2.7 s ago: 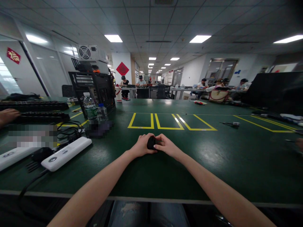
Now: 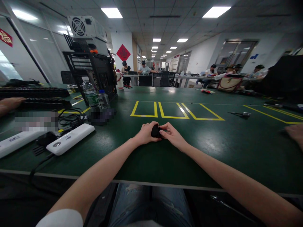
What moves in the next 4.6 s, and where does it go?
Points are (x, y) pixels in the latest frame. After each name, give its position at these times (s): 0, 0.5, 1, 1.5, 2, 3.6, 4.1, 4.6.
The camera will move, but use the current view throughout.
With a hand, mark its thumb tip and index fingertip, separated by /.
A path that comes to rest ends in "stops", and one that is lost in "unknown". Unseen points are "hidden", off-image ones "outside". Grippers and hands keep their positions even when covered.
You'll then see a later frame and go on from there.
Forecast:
black computer mouse: (156, 131) (155, 131) (156, 131) (156, 131) (156, 131) (93, 157) (108, 148) (160, 132)
left hand: (161, 140)/(160, 126) (161, 140)/(160, 126) (161, 140)/(160, 126) (161, 140)/(160, 125) (161, 139)/(160, 125) (102, 163)/(104, 148) (116, 155)/(115, 141) (166, 143)/(165, 126)
right hand: (162, 132)/(161, 129) (161, 133)/(159, 128) (161, 133)/(159, 127) (161, 133)/(160, 127) (161, 132)/(161, 128) (97, 158)/(99, 147) (111, 154)/(112, 143) (165, 137)/(164, 128)

